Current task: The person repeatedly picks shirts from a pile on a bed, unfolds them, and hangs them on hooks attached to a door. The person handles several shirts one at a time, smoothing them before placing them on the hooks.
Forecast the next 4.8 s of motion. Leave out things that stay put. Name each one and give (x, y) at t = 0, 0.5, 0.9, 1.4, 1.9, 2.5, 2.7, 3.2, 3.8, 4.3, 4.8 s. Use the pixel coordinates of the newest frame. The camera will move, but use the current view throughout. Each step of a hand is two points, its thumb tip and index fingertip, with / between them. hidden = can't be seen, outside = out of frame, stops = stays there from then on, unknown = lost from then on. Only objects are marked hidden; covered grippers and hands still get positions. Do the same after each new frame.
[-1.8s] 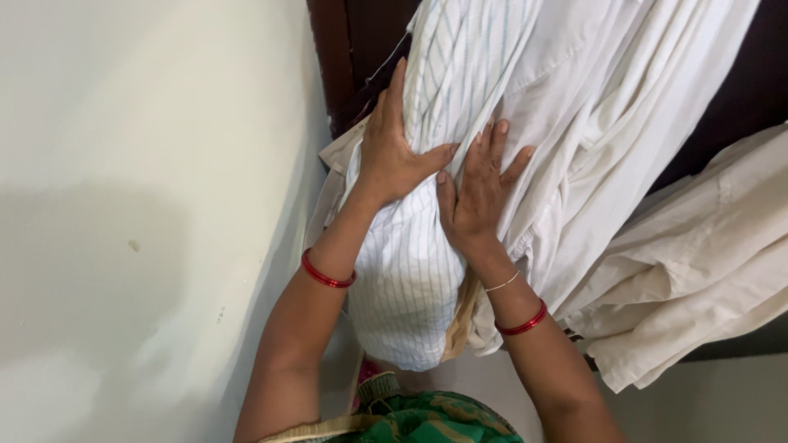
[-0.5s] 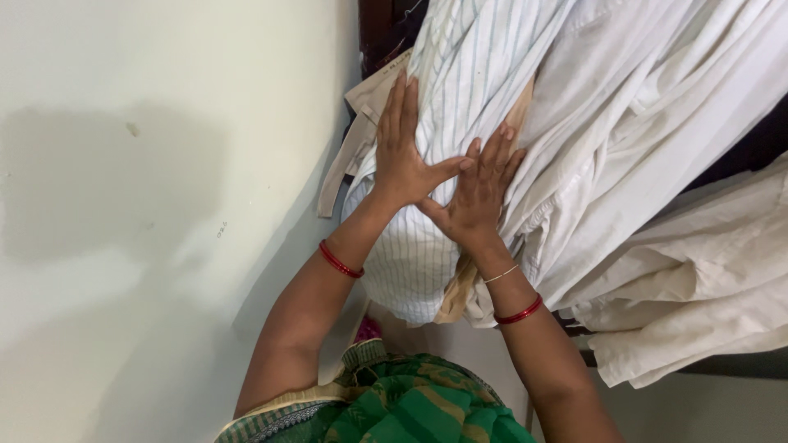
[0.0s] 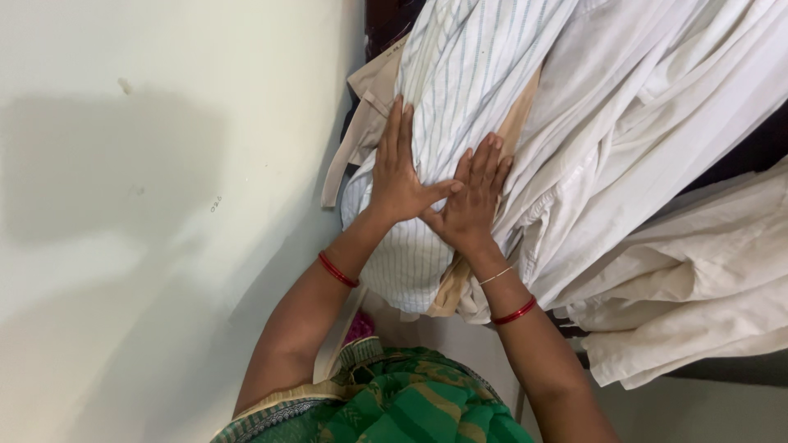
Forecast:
left hand: (460, 187)/(406, 106) (458, 215)/(404, 147) (459, 214)/(410, 150) (535, 182)/(504, 105) (522, 255)/(515, 189) (481, 364)/(481, 305) (485, 404)/(487, 349) outside/(501, 434) outside outside outside
right hand: (413, 197)/(469, 150) (426, 212)/(470, 177) (432, 209)/(473, 179) (499, 161)/(563, 130) (485, 243)/(507, 195) (456, 382)/(488, 341) (452, 425)/(487, 384) outside outside outside outside

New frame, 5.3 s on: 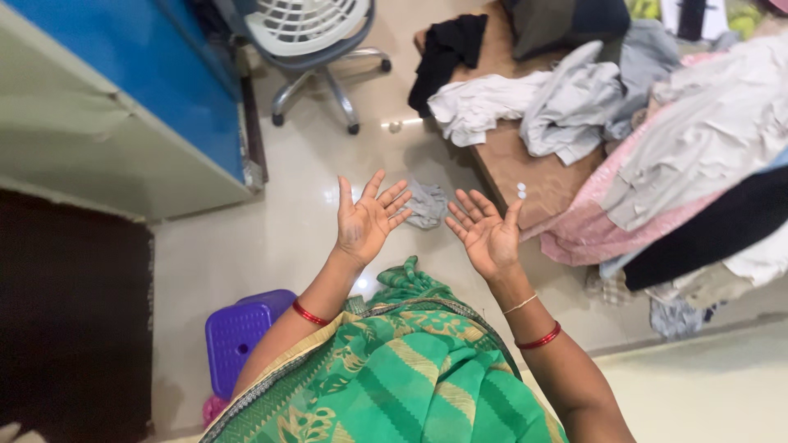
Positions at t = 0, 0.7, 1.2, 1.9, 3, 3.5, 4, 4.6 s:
left hand: (339, 178)/(386, 170) (473, 146)/(508, 161) (479, 91)/(516, 113) (493, 45)/(525, 70) (523, 21)/(543, 50) (523, 33)/(529, 64) (521, 41)/(518, 70) (514, 40)/(504, 66)
right hand: (522, 200)/(469, 192) (656, 237)/(605, 209) (653, 193)/(604, 165) (631, 139)/(585, 122) (629, 86)/(580, 85) (590, 85)/(550, 91) (537, 94)/(520, 109) (522, 86)/(521, 106)

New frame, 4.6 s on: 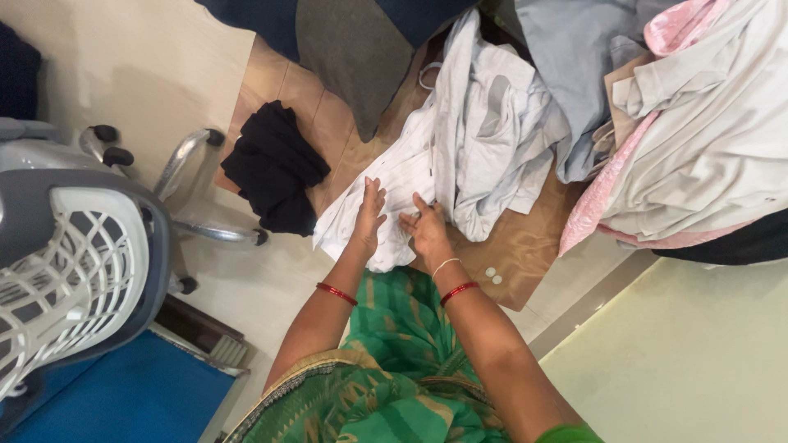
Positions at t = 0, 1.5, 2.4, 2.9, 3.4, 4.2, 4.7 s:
white collared shirt: (388, 197) (423, 158) (423, 178) (418, 176) (397, 211) (403, 233) (395, 260)
left hand: (366, 181)/(376, 180) (426, 187)/(392, 165) (413, 250)/(401, 216) (374, 275)/(350, 239) (398, 275)/(351, 231) (387, 326)/(385, 300) (378, 351)/(362, 326)
right hand: (415, 196)/(430, 199) (442, 201)/(444, 191) (483, 209)/(457, 211) (479, 215)/(484, 184) (419, 279)/(417, 281) (456, 291)/(444, 290) (420, 315)/(418, 300)

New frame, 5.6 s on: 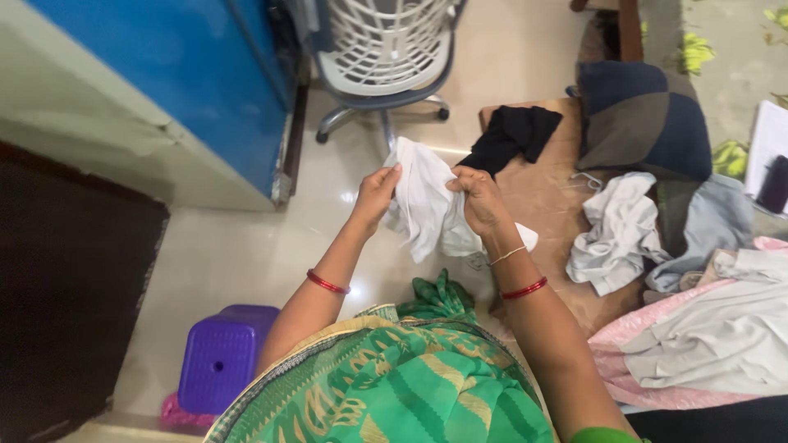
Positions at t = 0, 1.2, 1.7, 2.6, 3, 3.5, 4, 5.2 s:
white collared shirt: (431, 203) (265, 271) (246, 262) (249, 261) (264, 264) (269, 266) (263, 279) (189, 309)
left hand: (400, 167)/(408, 179) (236, 223)/(243, 235) (183, 216)/(200, 217) (211, 271)/(209, 239) (230, 252)/(234, 247) (242, 239)/(244, 241) (222, 244)/(232, 258) (97, 294)/(92, 276)
right hand: (452, 188)/(445, 182) (260, 245)/(239, 224) (270, 226)/(253, 223) (250, 219)/(230, 217) (251, 211)/(246, 205) (247, 205)/(240, 208) (257, 209)/(255, 216) (144, 286)/(139, 284)

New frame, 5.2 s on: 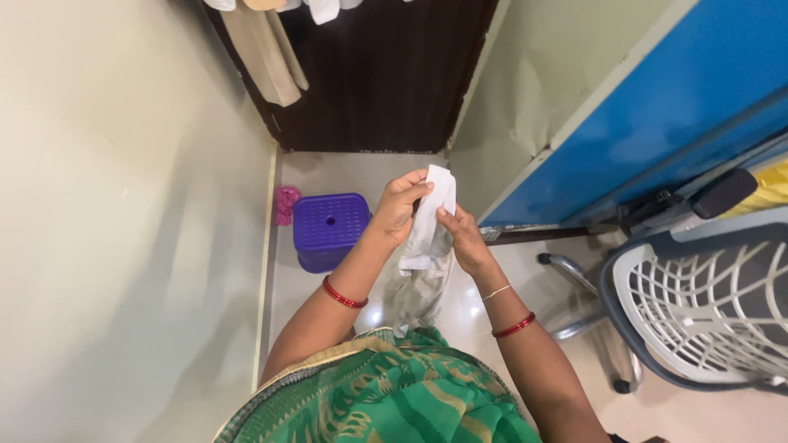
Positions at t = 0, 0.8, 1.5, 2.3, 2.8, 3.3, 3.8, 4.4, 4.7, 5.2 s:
white collared shirt: (425, 246) (355, 224) (306, 199) (299, 194) (279, 176) (234, 142) (214, 128) (225, 111) (252, 90) (309, 45)
left hand: (431, 184)/(442, 175) (348, 156)/(347, 154) (296, 131)/(306, 130) (259, 115)/(268, 109) (232, 92)/(243, 84) (187, 59)/(198, 52) (174, 46)/(188, 38) (195, 10)/(211, 5) outside outside
right hand: (440, 210)/(430, 198) (355, 187)/(354, 181) (300, 167)/(302, 161) (292, 181)/(286, 164) (278, 158)/(273, 146) (233, 123)/(229, 114) (217, 111)/(214, 100) (232, 83)/(231, 71) (259, 60)/(262, 49) (323, 16)/(330, 7)

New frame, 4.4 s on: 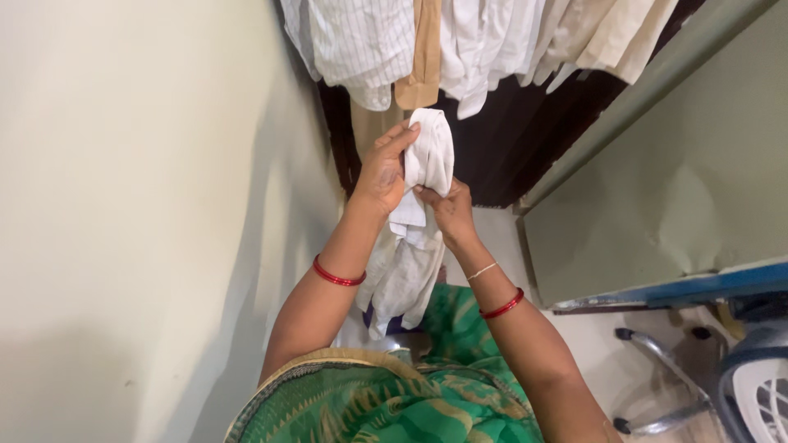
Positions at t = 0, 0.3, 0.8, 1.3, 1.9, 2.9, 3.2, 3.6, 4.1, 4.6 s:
white collared shirt: (414, 221) (443, 201) (503, 157) (525, 113) (547, 97) (474, 85) (464, 55) (434, 47) (391, 22) outside
left hand: (416, 129)/(426, 121) (454, 103)/(463, 95) (528, 65)/(530, 74) (546, 51)/(554, 57) (566, 35)/(573, 36) (492, 2)/(500, 13) outside outside outside outside
right hand: (417, 189)/(417, 177) (447, 167)/(450, 157) (516, 126)/(523, 117) (537, 91)/(544, 76) (540, 105)/(541, 94) (489, 60)/(493, 80) (522, 28)/(496, 60) (474, 6)/(450, 4) outside outside

